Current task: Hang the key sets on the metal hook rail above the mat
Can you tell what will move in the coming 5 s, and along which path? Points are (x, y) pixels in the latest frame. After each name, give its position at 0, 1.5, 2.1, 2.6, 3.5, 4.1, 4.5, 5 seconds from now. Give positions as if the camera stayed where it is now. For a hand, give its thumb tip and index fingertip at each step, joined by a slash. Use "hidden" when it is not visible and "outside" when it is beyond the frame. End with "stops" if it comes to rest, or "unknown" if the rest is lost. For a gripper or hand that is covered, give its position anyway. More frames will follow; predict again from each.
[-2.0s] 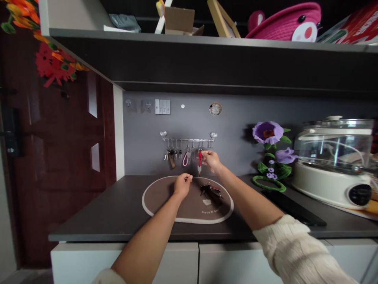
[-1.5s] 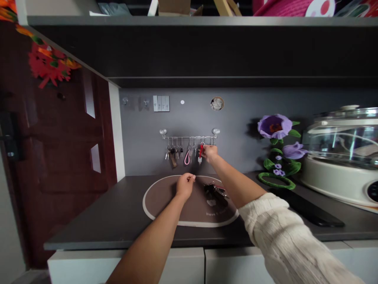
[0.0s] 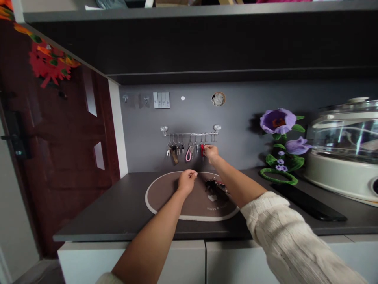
key set with brown leather strap: (216, 189) (216, 189) (213, 186) (211, 184) (211, 176) (211, 166) (210, 153) (209, 152)
left hand: (196, 173)/(197, 175) (200, 180)/(201, 180) (203, 174)/(200, 173) (204, 170)/(202, 169) (203, 167)/(203, 167) (199, 169)/(201, 171) stops
right hand: (203, 145)/(202, 147) (212, 173)/(212, 172) (209, 173)/(209, 172) (207, 172)/(206, 171) (212, 166)/(213, 169) (212, 152)/(214, 155) (210, 142)/(210, 144) (208, 141)/(209, 142)

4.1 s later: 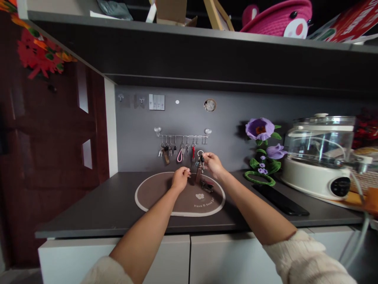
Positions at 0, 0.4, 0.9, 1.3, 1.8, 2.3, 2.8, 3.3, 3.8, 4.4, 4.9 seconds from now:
key set with brown leather strap: (200, 166) (200, 154) (199, 154) stops
bunch of black and silver keys: (207, 187) (207, 187) (207, 187) (207, 187) (207, 187) (207, 187) (207, 187) (206, 185) (203, 184) (200, 182) (201, 180)
left hand: (189, 169)/(190, 171) (189, 170)/(190, 174) (188, 170)/(190, 174) (188, 170)/(189, 174) (189, 171)/(190, 174) (191, 174)/(192, 175) (195, 181)/(198, 179) (199, 183)/(204, 182) (198, 182)/(200, 182) (197, 175)/(198, 175) (200, 173)/(198, 173)
right hand: (202, 154)/(203, 156) (200, 145)/(200, 146) (199, 144)/(200, 144) (200, 146)/(200, 148) (201, 149)/(201, 149) (205, 153)/(204, 153) (210, 173)/(209, 173) (208, 180)/(208, 179) (209, 179)/(208, 179) (206, 177)/(205, 177) (202, 176)/(201, 176)

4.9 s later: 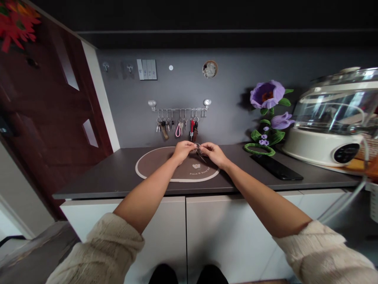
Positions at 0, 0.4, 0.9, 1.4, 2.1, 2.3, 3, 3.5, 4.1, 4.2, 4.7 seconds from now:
bunch of black and silver keys: (199, 151) (200, 152) (202, 151) (204, 144) (201, 123) (201, 123) stops
left hand: (197, 145)/(196, 146) (199, 146)/(197, 146) (197, 145)/(196, 146) (195, 147)/(196, 149) (195, 147)/(195, 150) (194, 147)/(195, 149) (193, 147)/(194, 149) (194, 149)/(195, 148) (193, 152)/(195, 150) stops
right hand: (200, 148)/(199, 148) (201, 148)/(201, 149) (204, 145)/(205, 147) (207, 138)/(208, 140) (204, 119)/(203, 117) (204, 117)/(204, 116) (204, 121)/(203, 121) (204, 127)/(204, 129) (204, 148)/(204, 148) (203, 151)/(203, 152) (203, 152)/(202, 154)

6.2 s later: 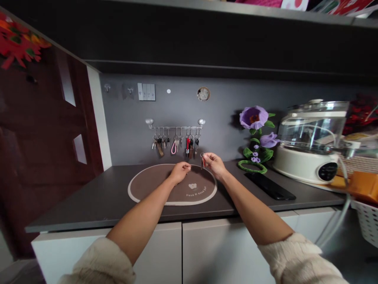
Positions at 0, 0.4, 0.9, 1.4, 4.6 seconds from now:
key set with red fob: (187, 145) (187, 145) (187, 145) (187, 145) (192, 135)
key with small red tag: (203, 161) (205, 152) (204, 138) (202, 139) (201, 135)
key set with bronze fob: (159, 148) (159, 148) (159, 148) (159, 148) (162, 138)
small set of silver keys: (154, 144) (154, 144) (154, 144) (154, 144) (157, 137)
left hand: (190, 168)/(191, 167) (190, 167)/(191, 169) (190, 168)/(191, 170) (189, 168)/(191, 170) (167, 136)/(158, 134)
right hand: (204, 155)/(204, 157) (206, 146)/(206, 148) (203, 133)/(205, 136) (202, 135)/(203, 137) (191, 136)/(201, 132)

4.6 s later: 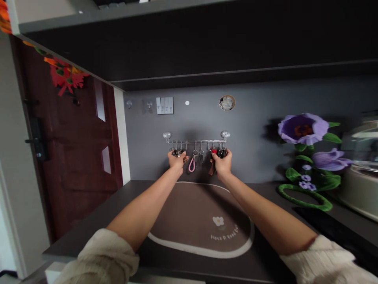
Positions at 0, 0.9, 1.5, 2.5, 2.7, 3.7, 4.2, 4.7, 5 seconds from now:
key set with red fob: (214, 151) (214, 148) (212, 188) (205, 199) stops
key set with brown leather strap: (213, 163) (219, 160) (223, 202) (221, 207) stops
bunch of black and silver keys: (221, 153) (224, 148) (220, 186) (215, 199) stops
key with small red tag: (226, 153) hidden hidden (224, 197) stops
key set with bronze fob: (180, 155) (181, 167) (181, 178) (167, 207) (168, 208) (167, 202) stops
key with pink loop strap: (192, 164) (192, 164) (192, 164) (198, 156) (199, 145) (197, 199) stops
small black-headed key: (183, 152) hidden hidden (181, 200) (181, 200) (181, 200) (181, 200) hidden hidden
small silver key: (201, 156) (201, 156) (201, 156) (201, 154) (202, 144) hidden hidden hidden hidden
right hand: (213, 152)/(225, 147) (215, 148)/(222, 142) (212, 188)/(216, 182) (200, 155)/(200, 158) (202, 145)/(199, 149) (206, 162)/(211, 186) (216, 169)/(216, 192) (181, 175)/(179, 173) (179, 185)/(178, 185)

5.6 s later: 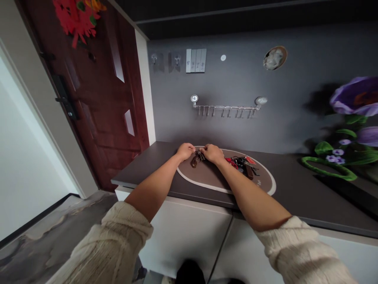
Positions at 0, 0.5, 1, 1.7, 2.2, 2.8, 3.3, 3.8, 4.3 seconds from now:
key set with bronze fob: (196, 159) (196, 160) (198, 158) (196, 153) (198, 138) (195, 124) (194, 127) stops
left hand: (194, 150)/(196, 151) (195, 150)/(196, 151) (198, 146)/(198, 147) (198, 138)/(197, 141) (189, 136)/(191, 141) (190, 138)/(191, 143) (191, 138)/(192, 144) (192, 140)/(193, 144) (196, 147)/(197, 148)
right hand: (200, 149)/(203, 151) (201, 150)/(203, 153) (202, 146)/(201, 147) (200, 140)/(200, 142) (202, 129)/(203, 133) (201, 116)/(200, 117) (200, 118)/(200, 118) (202, 123)/(202, 122) (206, 139)/(205, 140)

